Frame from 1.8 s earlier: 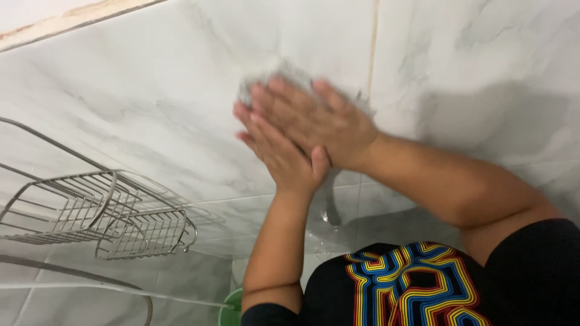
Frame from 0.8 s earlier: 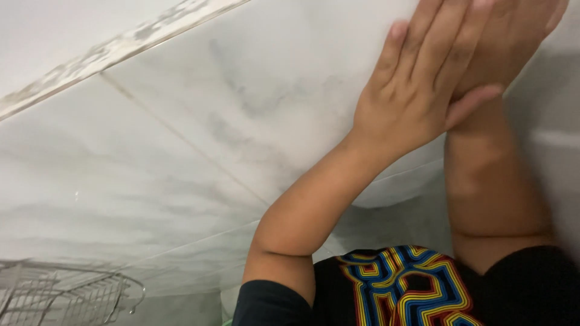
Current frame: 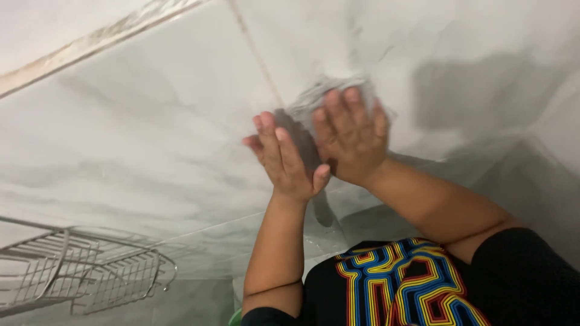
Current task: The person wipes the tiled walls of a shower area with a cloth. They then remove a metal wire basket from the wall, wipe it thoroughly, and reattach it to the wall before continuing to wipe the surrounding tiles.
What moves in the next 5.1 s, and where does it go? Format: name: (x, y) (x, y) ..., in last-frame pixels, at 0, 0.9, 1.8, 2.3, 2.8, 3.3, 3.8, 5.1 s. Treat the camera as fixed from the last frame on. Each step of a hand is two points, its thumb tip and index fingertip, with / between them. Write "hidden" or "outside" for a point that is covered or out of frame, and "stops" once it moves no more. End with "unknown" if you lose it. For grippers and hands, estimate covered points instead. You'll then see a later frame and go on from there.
light grey cloth: (337, 100) (347, 176) (359, 187) (358, 185) (289, 178) (248, 173) (256, 163) (206, 193)
left hand: (331, 171)/(279, 127) (342, 183)/(317, 156) (296, 193)/(296, 174) (287, 209)/(279, 185) (220, 197)/(214, 188) (231, 190)/(211, 190) (251, 167)/(209, 159) (218, 208)/(189, 197)
right hand: (315, 132)/(312, 107) (362, 158)/(345, 130) (393, 151)/(381, 144) (396, 168)/(393, 159) (351, 143)/(348, 132) (284, 176)/(305, 141) (293, 149)/(289, 120) (201, 211)/(186, 187)

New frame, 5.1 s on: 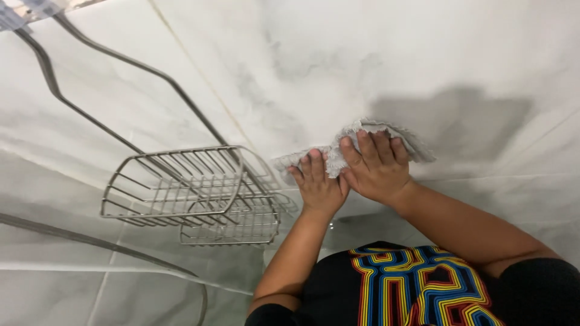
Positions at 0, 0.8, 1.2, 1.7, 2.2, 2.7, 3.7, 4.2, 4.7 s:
light grey cloth: (349, 149) (403, 147) (377, 153) (315, 127) (394, 119) (315, 120) (489, 67) (306, 63) (345, 40)
left hand: (343, 171)/(326, 151) (410, 156)/(416, 132) (386, 174)/(390, 147) (339, 138)/(311, 115) (415, 134)/(409, 100) (338, 138)/(315, 110) (503, 74)/(522, 31) (321, 66)/(272, 33) (364, 32)/outside
right hand: (344, 168)/(341, 138) (424, 153)/(420, 134) (377, 181)/(385, 153) (345, 136)/(327, 109) (416, 126)/(421, 94) (337, 139)/(320, 107) (516, 69)/(570, 23) (320, 59)/(329, 4) (370, 33)/outside

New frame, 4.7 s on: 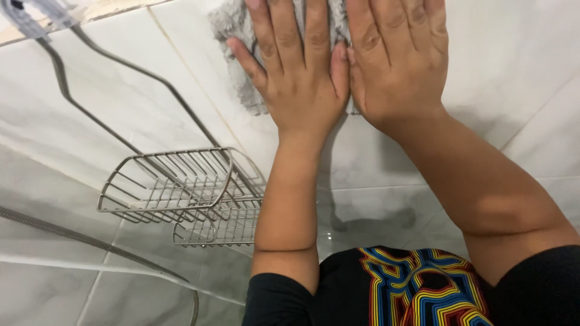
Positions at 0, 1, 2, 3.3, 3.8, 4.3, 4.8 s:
light grey cloth: (322, 45) (452, 96) (353, 153) (365, 173) (319, 185) (372, 190) (477, 178)
left hand: (341, 40)/outside (458, 105)/(470, 74) (365, 161)/(361, 138) (378, 186)/(385, 168) (330, 192)/(324, 180) (380, 200)/(381, 184) (488, 190)/(506, 172)
right hand: (342, 38)/outside (462, 103)/(506, 72) (368, 160)/(369, 140) (382, 185)/(385, 172) (334, 195)/(323, 183) (389, 199)/(382, 188) (479, 189)/(500, 178)

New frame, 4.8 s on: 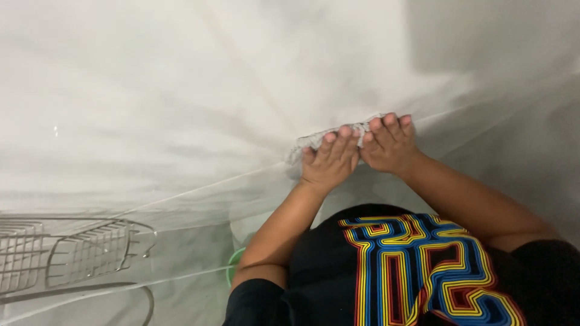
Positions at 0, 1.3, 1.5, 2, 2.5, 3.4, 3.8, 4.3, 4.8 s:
light grey cloth: (344, 138) (285, 118) (273, 109) (328, 78) (304, 8) (286, 8) outside outside outside
left hand: (356, 148)/(361, 130) (296, 115)/(256, 99) (291, 112)/(263, 84) (328, 86)/(294, 51) (303, 21)/outside (316, 15)/outside outside outside outside
right hand: (359, 142)/(362, 134) (327, 85)/(331, 43) (285, 102)/(275, 52) (374, 40)/outside outside (296, 49)/outside outside unknown

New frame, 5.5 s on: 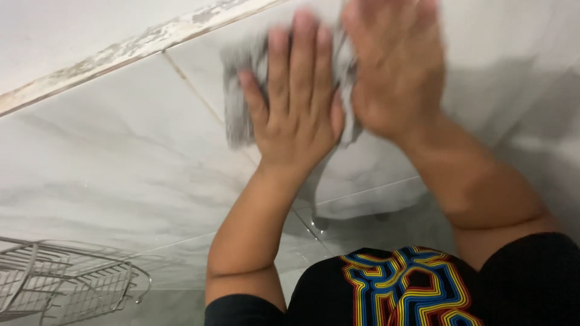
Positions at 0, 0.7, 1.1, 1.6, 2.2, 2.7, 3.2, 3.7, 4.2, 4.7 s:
light grey cloth: (324, 81) (453, 53) (343, 121) (339, 172) (447, 121) (338, 192) (330, 195) (362, 193) (390, 168) (311, 133)
left hand: (333, 81)/(320, 32) (449, 49)/(469, 1) (352, 128)/(359, 102) (344, 179)/(349, 155) (447, 139)/(474, 107) (337, 199)/(352, 183) (336, 214)/(336, 200) (331, 191)/(328, 171) (348, 161)/(351, 154) (254, 128)/(260, 124)
right hand: (357, 53)/(348, 13) (509, 27)/outside (371, 117)/(394, 81) (355, 165)/(355, 144) (469, 112)/(518, 90) (348, 179)/(367, 175) (334, 206)/(335, 175) (392, 192)/(405, 163) (438, 150)/(427, 137) (343, 127)/(350, 124)

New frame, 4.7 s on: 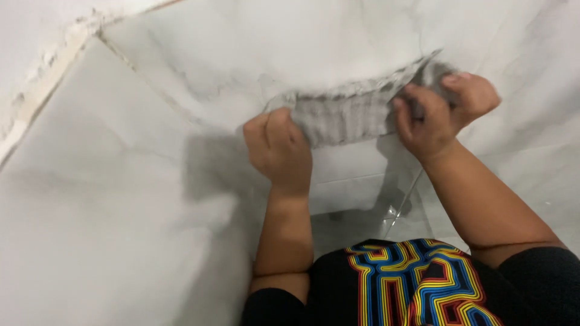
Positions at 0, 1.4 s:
light grey cloth: (358, 109) (318, 48)
left hand: (276, 114)/(287, 109) (319, 52)/(276, 14)
right hand: (399, 92)/(410, 86) (349, 73)/(341, 27)

